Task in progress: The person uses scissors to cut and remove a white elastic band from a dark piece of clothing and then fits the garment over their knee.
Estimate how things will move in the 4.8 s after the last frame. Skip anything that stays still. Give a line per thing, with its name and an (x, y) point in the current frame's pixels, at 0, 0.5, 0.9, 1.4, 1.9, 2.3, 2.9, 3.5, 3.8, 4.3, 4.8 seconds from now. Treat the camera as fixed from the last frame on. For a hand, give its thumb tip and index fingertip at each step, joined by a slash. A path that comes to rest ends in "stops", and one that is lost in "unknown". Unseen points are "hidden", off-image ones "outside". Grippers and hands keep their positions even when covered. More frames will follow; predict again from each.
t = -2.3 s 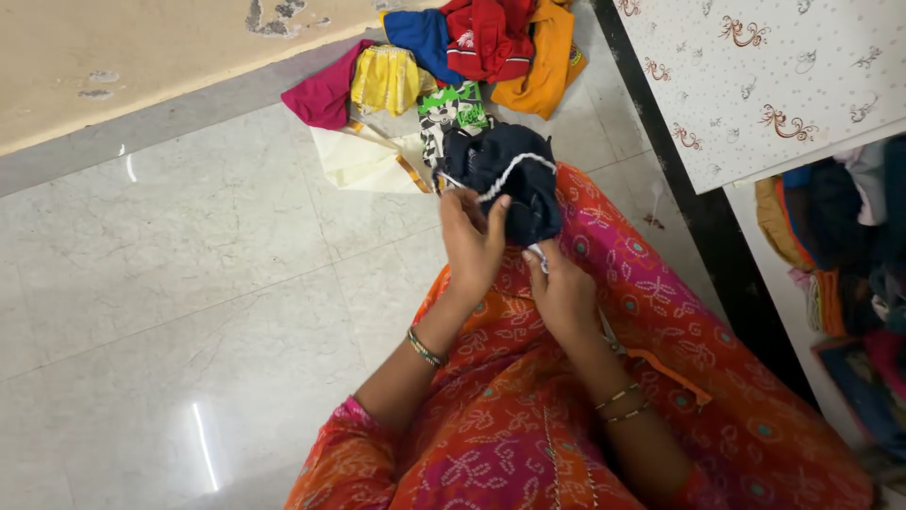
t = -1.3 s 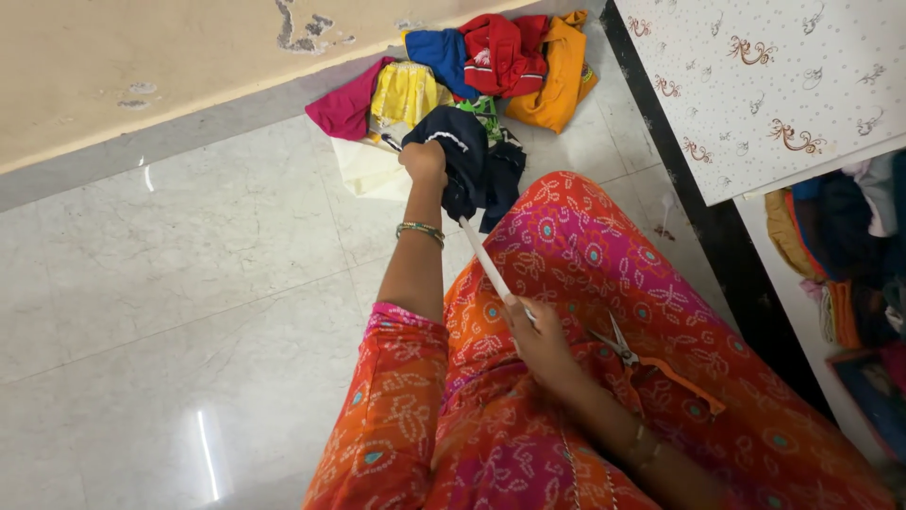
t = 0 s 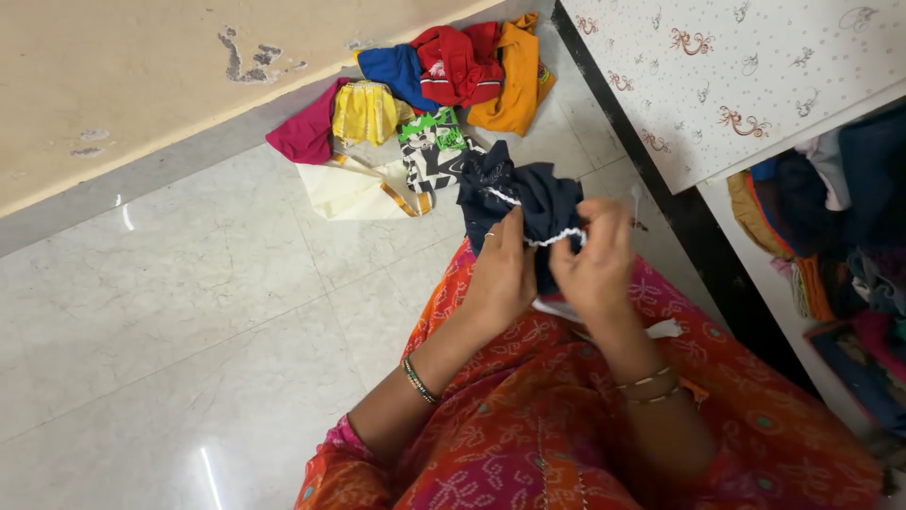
dark navy pants: (524, 205) (537, 214) (527, 250) (520, 318) (532, 329) (530, 281) (556, 303) (602, 266) (609, 84) (545, 207) (541, 218)
white elastic band: (566, 312) (567, 274) (566, 368) (583, 430) (615, 415) (594, 406) (649, 358) (538, 284) (558, 64) (532, 283) (522, 284)
left hand: (526, 249)/(516, 204) (499, 242)/(503, 204) (528, 311)/(533, 285) (545, 387)/(520, 362) (524, 364)/(513, 344) (541, 346)/(554, 321) (535, 424)/(499, 368) (466, 302)/(480, 285) (405, 135)/(437, 84) (499, 307)/(512, 289) (518, 286)/(518, 282)
right hand: (567, 229)/(585, 207) (634, 223)/(647, 210) (570, 318)/(581, 288) (640, 435)/(657, 391) (630, 396)/(653, 347) (592, 318)/(615, 311) (727, 294)/(769, 290) (732, 239)/(761, 236) (799, 123)/(856, 105) (618, 277)/(645, 270) (544, 299)/(548, 281)

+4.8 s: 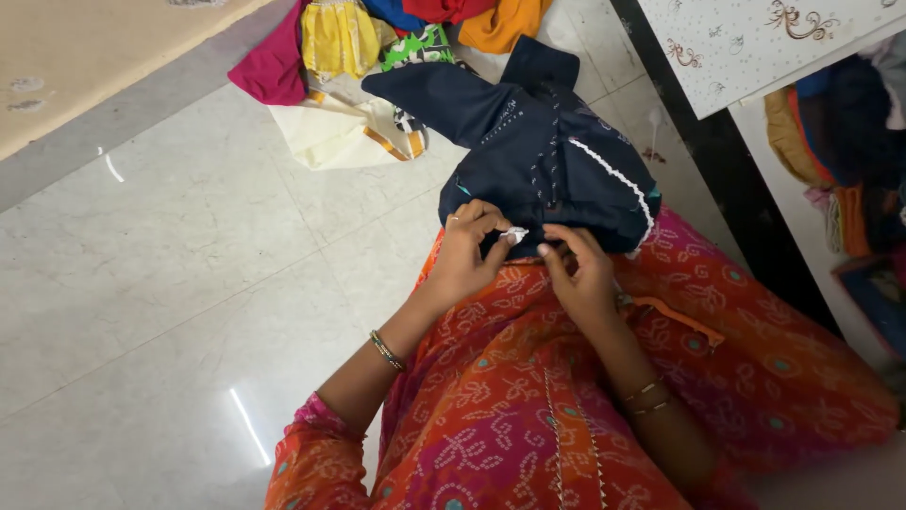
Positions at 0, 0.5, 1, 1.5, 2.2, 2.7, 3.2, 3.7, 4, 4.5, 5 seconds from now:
white elastic band: (515, 234) (490, 242) (488, 268) (491, 265) (478, 259) (471, 260) (510, 275) (514, 276) (510, 278) (515, 282) hidden
left hand: (511, 237)/(510, 231) (485, 238)/(491, 243) (483, 267)/(490, 266) (482, 264)/(491, 263) (468, 256)/(476, 257) (466, 256)/(472, 260) (480, 277)/(489, 269) (537, 213)/(530, 208) (506, 196)/(509, 198) (531, 208)/(534, 207) (527, 244)/(533, 257)
right hand: (540, 249)/(545, 229) (546, 266)/(542, 260) (520, 261)/(514, 247) (555, 247)/(552, 242) (600, 255)/(592, 250) (595, 261)/(588, 262) (590, 275)/(582, 263) (540, 238)/(546, 218) (556, 239)/(551, 235) (528, 245)/(539, 224) (548, 234)/(549, 230)

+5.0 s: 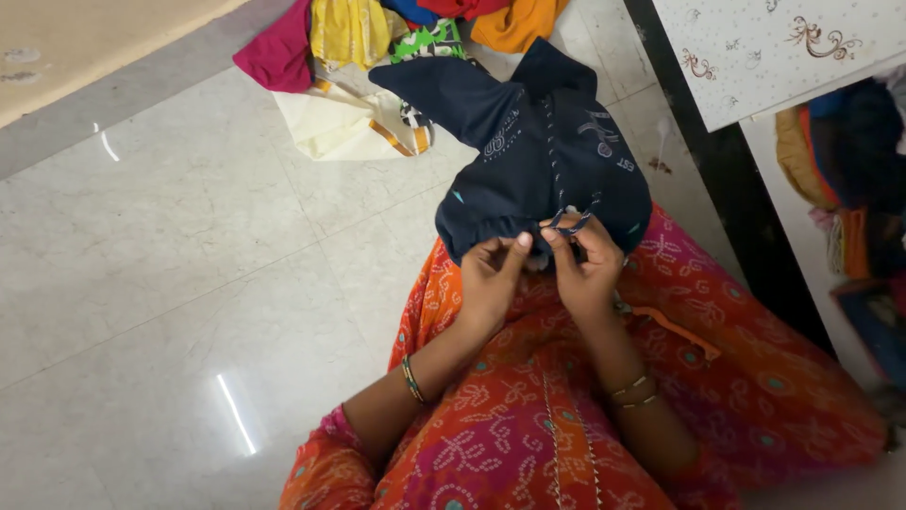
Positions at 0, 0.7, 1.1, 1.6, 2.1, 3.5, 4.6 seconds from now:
dark navy pants: (535, 156) (533, 152) (531, 154) (529, 158) (528, 159) (513, 136) (513, 139)
orange-handled scissors: (634, 310) (634, 310) (634, 310) (634, 310) (634, 310) (766, 298) (636, 329)
left hand: (527, 236)/(533, 250) (533, 242)/(524, 250) (537, 244)/(529, 249) (530, 245)/(522, 248) (532, 233)/(522, 248) (571, 190)/(566, 195) (577, 207)/(564, 211)
right hand: (550, 227)/(551, 223) (575, 231)/(575, 229) (577, 203)/(575, 209) (545, 253)/(540, 240) (614, 335)/(656, 295) (776, 307)/(721, 252) (616, 331)/(595, 323)

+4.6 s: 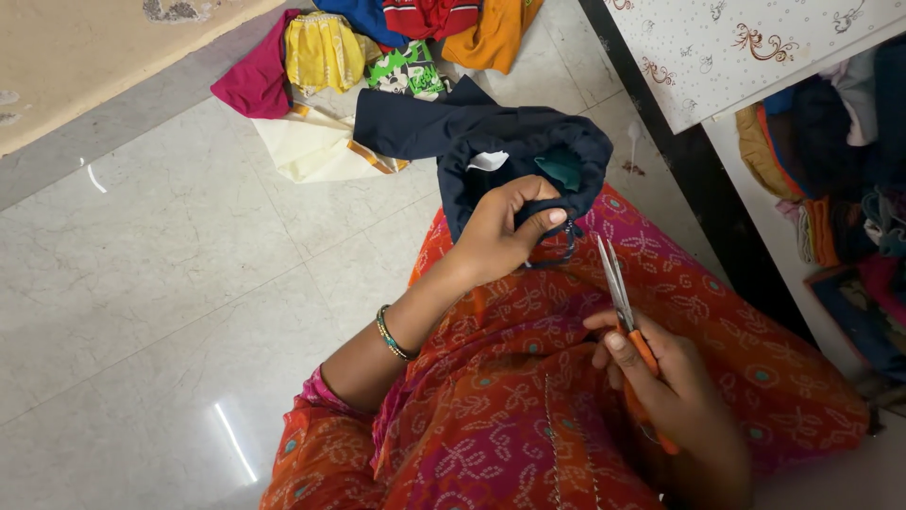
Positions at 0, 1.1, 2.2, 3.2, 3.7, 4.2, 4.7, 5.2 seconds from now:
orange-handled scissors: (630, 329) (614, 313) (612, 308) (593, 303) (590, 300) (638, 330) (604, 321) (602, 319)
white elastic band: (487, 162) (491, 158) (487, 157) (482, 160) (482, 169) (476, 173) stops
left hand: (567, 215)/(555, 220) (566, 223)/(566, 219) (563, 213)/(555, 219) (551, 214)/(550, 221) (548, 209)/(549, 224) (567, 250)/(550, 238) (562, 235)/(556, 238) (557, 242)/(556, 239)
right hand: (611, 335)/(590, 328) (583, 312)/(583, 335) (586, 308)/(574, 321) (569, 302)/(569, 331) (567, 300)/(564, 306) (620, 332)/(606, 353) (595, 321)/(586, 357) (579, 319)/(587, 352)

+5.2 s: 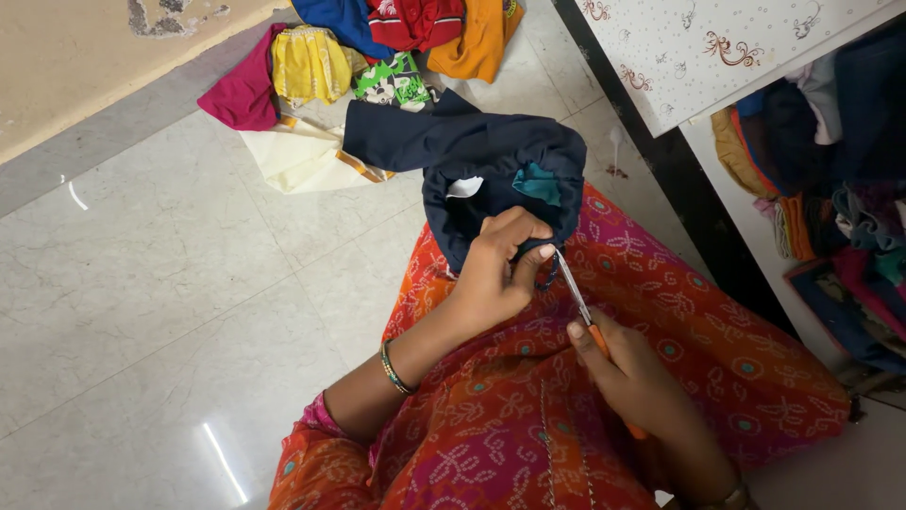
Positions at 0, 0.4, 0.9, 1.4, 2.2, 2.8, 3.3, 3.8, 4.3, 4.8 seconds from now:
orange-handled scissors: (589, 322) (594, 301) (594, 318) (587, 315) (590, 292) (649, 276) (646, 278) (577, 251) (582, 247) (576, 251)
white elastic band: (464, 187) (483, 200) (475, 191) (470, 192) (474, 192) (465, 189) (458, 183) (457, 193) (456, 200) (460, 201)
left hand: (545, 247)/(543, 244) (559, 246)/(557, 249) (550, 235)/(546, 240) (549, 239)/(545, 237) (538, 225)/(537, 231) (529, 230)/(541, 236) (513, 227)/(502, 219) (520, 247)/(516, 234) (524, 248)/(514, 224) (528, 248)/(530, 234)
right hand: (569, 322)/(579, 354) (579, 305)/(577, 311) (581, 318)/(584, 351) (571, 320)/(581, 342) (571, 300)/(595, 305) (588, 258)/(611, 251) (612, 286)/(605, 275) (531, 239)/(544, 227) (554, 227)/(562, 223) (539, 248)/(544, 239)

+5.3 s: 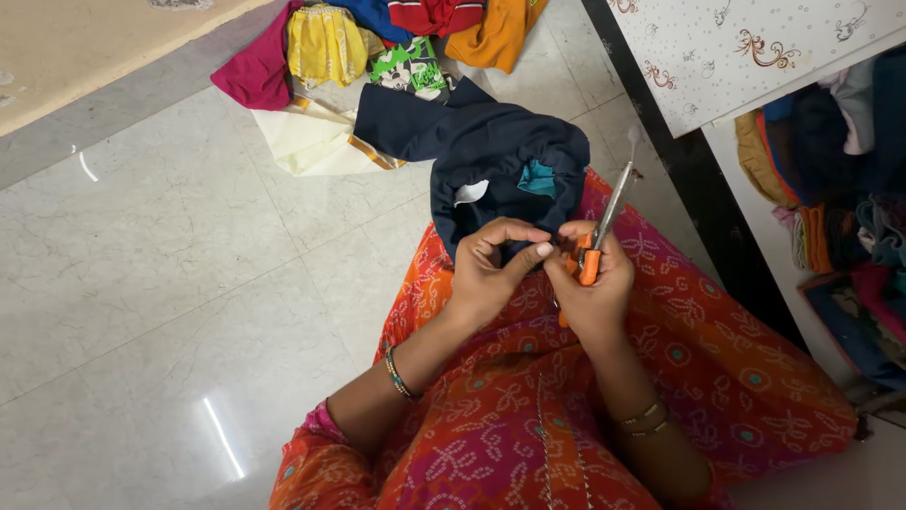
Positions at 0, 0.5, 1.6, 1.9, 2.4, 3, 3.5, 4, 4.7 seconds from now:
dark navy pants: (495, 159) (495, 164) (499, 165) (503, 163) (502, 162) (495, 162) (509, 171) (500, 171) (502, 167)
orange-handled scissors: (595, 248) (595, 250) (609, 313) (611, 301) (591, 289) (609, 281) (612, 292) (595, 305) (595, 296)
left hand: (544, 250)/(543, 240) (534, 234)/(519, 222) (553, 248)/(564, 236) (547, 249)/(554, 235) (540, 233)/(542, 217) (548, 249)/(557, 203) (571, 275)/(593, 238) (536, 273)/(586, 252) (569, 258)/(562, 246)
right hand: (545, 248)/(564, 231) (547, 253)/(561, 238) (595, 312)/(599, 338) (596, 304)/(623, 327) (581, 291)/(586, 299) (587, 295)/(617, 293) (591, 304)/(605, 300) (583, 319)/(587, 327) (580, 304)/(579, 321)

